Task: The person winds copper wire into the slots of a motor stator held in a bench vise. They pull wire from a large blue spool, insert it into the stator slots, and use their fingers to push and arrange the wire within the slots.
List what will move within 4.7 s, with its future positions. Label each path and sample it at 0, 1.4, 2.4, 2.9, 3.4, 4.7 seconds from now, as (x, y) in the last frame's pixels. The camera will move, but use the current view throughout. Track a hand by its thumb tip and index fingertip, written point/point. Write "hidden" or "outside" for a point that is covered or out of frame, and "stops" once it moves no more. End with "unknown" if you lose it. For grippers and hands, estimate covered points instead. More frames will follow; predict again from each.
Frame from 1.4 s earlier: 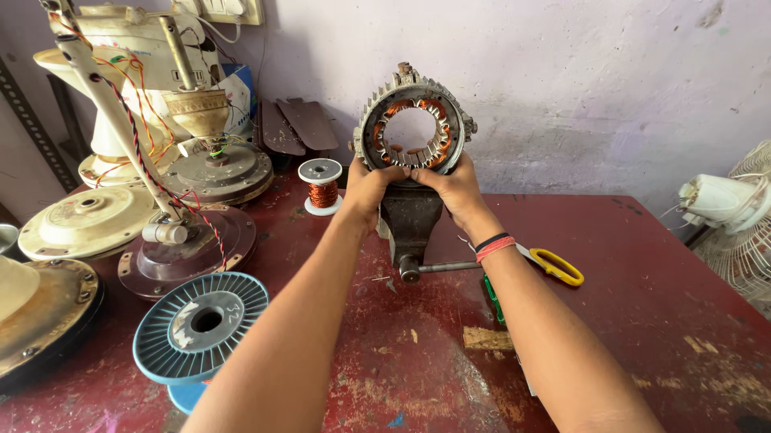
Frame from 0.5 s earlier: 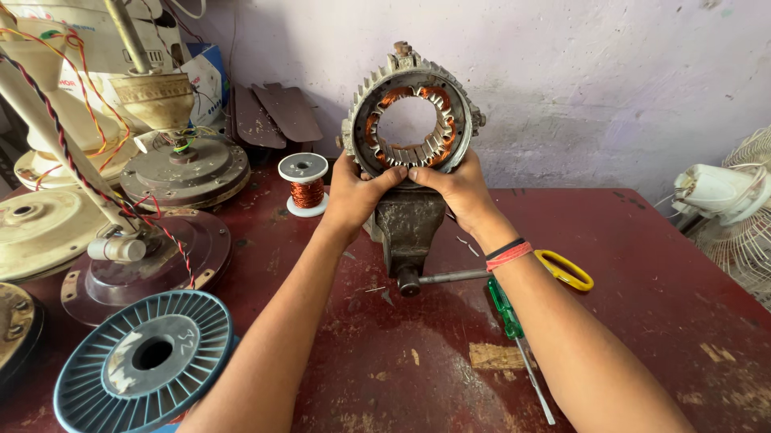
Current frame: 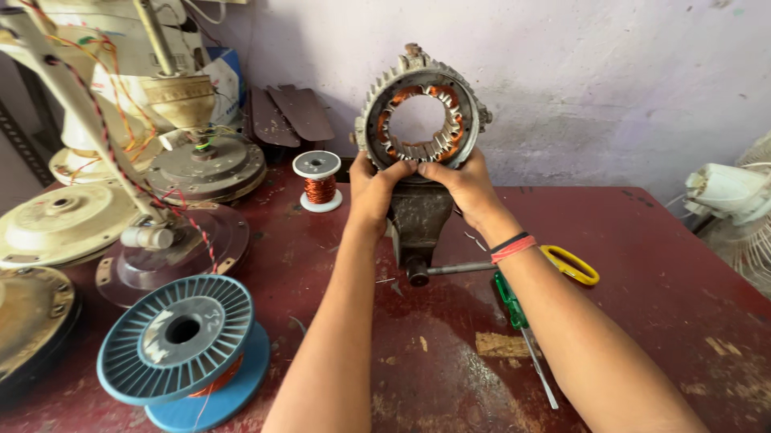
large blue wire spool: (186, 350) (186, 350) (186, 350) (186, 350) (186, 350) (168, 353)
right hand: (421, 168)/(423, 148) (332, 346)/(318, 313) (454, 168)/(454, 168) (432, 187)/(419, 174) (434, 243)/(420, 247) outside

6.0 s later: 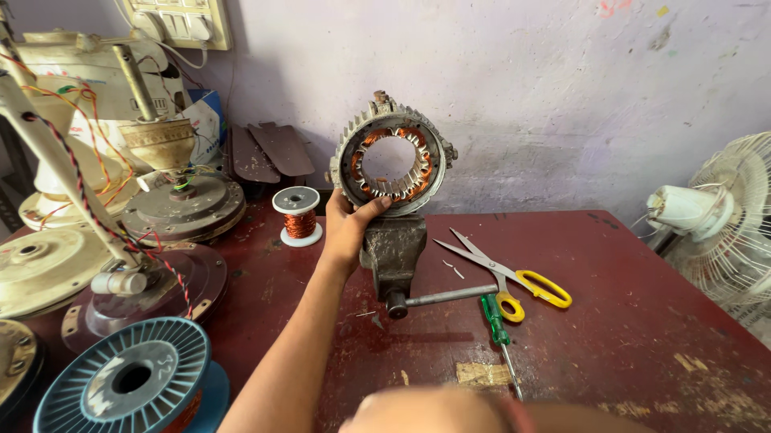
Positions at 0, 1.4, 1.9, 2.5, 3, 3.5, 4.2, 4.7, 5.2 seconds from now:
thin copper wire strand: hidden (413, 239) (395, 226) (392, 218) (398, 258) (399, 270) (393, 260) (383, 271) hidden
right hand: outside (418, 213)/(416, 210) (400, 214)/(402, 212) (405, 253)/(412, 255) (351, 408)/(342, 406) (417, 233)/(394, 219) (407, 259)/(392, 250) (397, 284)/(406, 286) (338, 429)/(357, 415)

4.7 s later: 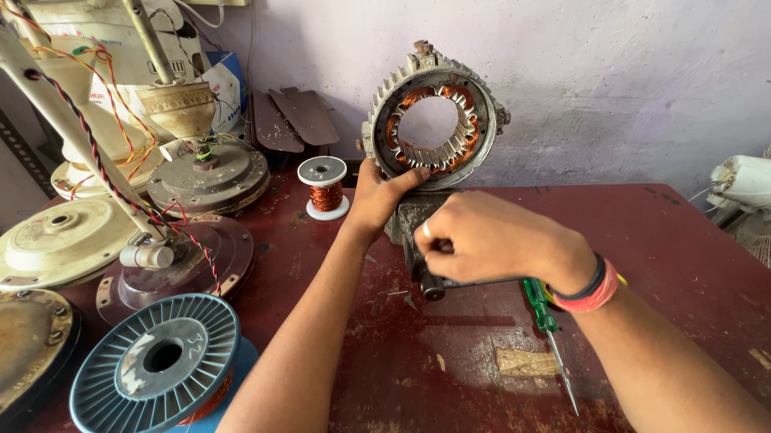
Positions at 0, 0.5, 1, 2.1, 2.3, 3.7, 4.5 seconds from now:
thin copper wire strand: (420, 247) hidden hidden (420, 229) (425, 231) (408, 229) (408, 232)
right hand: (437, 261)/(446, 263) (375, 414)/(395, 401) unknown

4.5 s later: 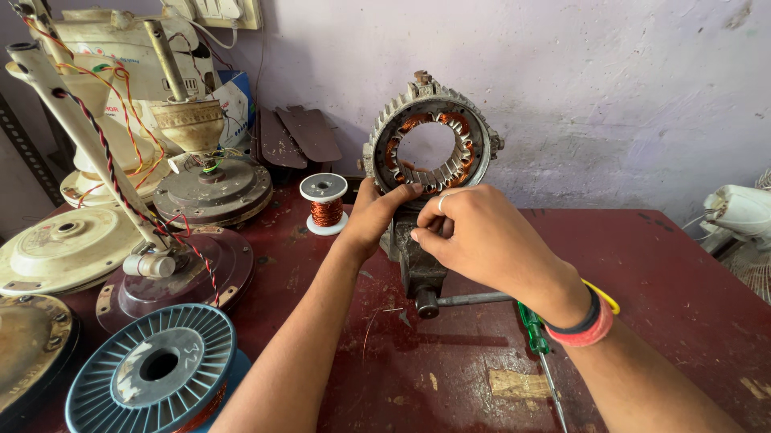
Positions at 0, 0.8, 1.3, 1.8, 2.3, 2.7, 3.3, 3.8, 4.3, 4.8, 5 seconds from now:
thin copper wire strand: (406, 253) (407, 246) (423, 227) (420, 232) (398, 237) (386, 237) (416, 239) (424, 232) stops
left hand: (415, 187)/(403, 177) (404, 188)/(404, 156) (341, 139)/(411, 157) (356, 131)/(405, 143) (350, 131)/(405, 142) (348, 130)/(404, 140) (350, 132)/(407, 146) (349, 137)/(404, 146) (347, 137)/(407, 152) (410, 200)/(400, 154) (424, 202)/(409, 162)
right hand: (420, 232)/(425, 225) (443, 176)/(439, 169) (432, 175)/(429, 169) (431, 171)/(431, 164) (405, 240)/(397, 225) (393, 243)/(387, 237) (423, 238)/(421, 233) (430, 234)/(430, 225) (428, 240)/(429, 232) stops

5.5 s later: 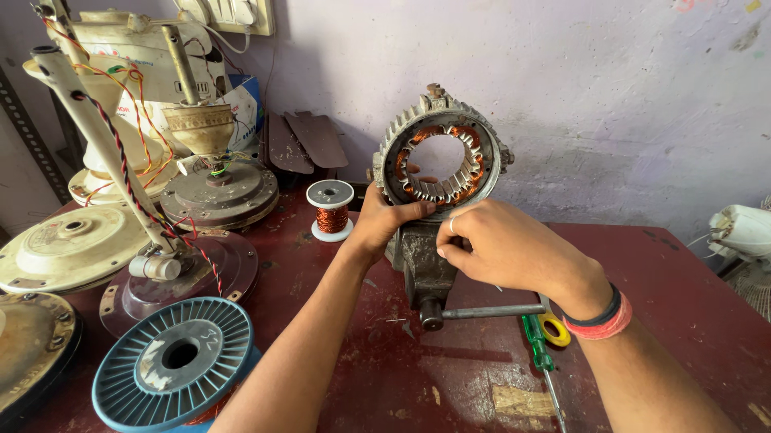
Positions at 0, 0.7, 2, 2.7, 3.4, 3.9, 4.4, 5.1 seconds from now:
large blue wire spool: (176, 369) (176, 369) (176, 369) (176, 369) (176, 369) (217, 376) (256, 311) (285, 173)
thin copper wire strand: (437, 249) (409, 279) hidden hidden hidden hidden hidden (294, 243)
left hand: (430, 210)/(417, 171) (427, 210)/(416, 179) (427, 208)/(416, 173) (427, 209)/(415, 184) (346, 295)/(311, 231) (254, 387)/(233, 325) (243, 304)/(204, 238) (188, 214)/(212, 169)
right hand: (445, 250)/(446, 249) (388, 368)/(400, 365) (444, 204)/(455, 161) (440, 209)/(446, 183) (469, 197)/(469, 165) (496, 176)/(486, 172) (331, 402)/(322, 318) (343, 323)/(332, 295)

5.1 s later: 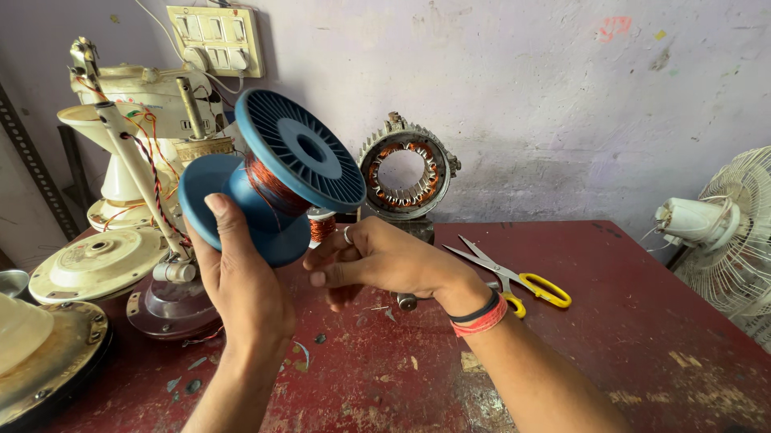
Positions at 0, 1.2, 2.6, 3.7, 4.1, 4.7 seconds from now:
large blue wire spool: (272, 178) (231, 246) (276, 343) stops
thin copper wire strand: (281, 229) hidden hidden hidden (400, 260) hidden
left hand: (207, 205)/(220, 178) (162, 220)/(172, 192) (326, 326)/(307, 289) (396, 207)/(390, 181) (398, 208)/(393, 190) (398, 207)/(385, 186)
right hand: (318, 281)/(312, 269) (546, 141)/(537, 183) outside/(662, 428) (389, 221)/(415, 230) (397, 218)/(411, 223) (353, 332)/(371, 332)

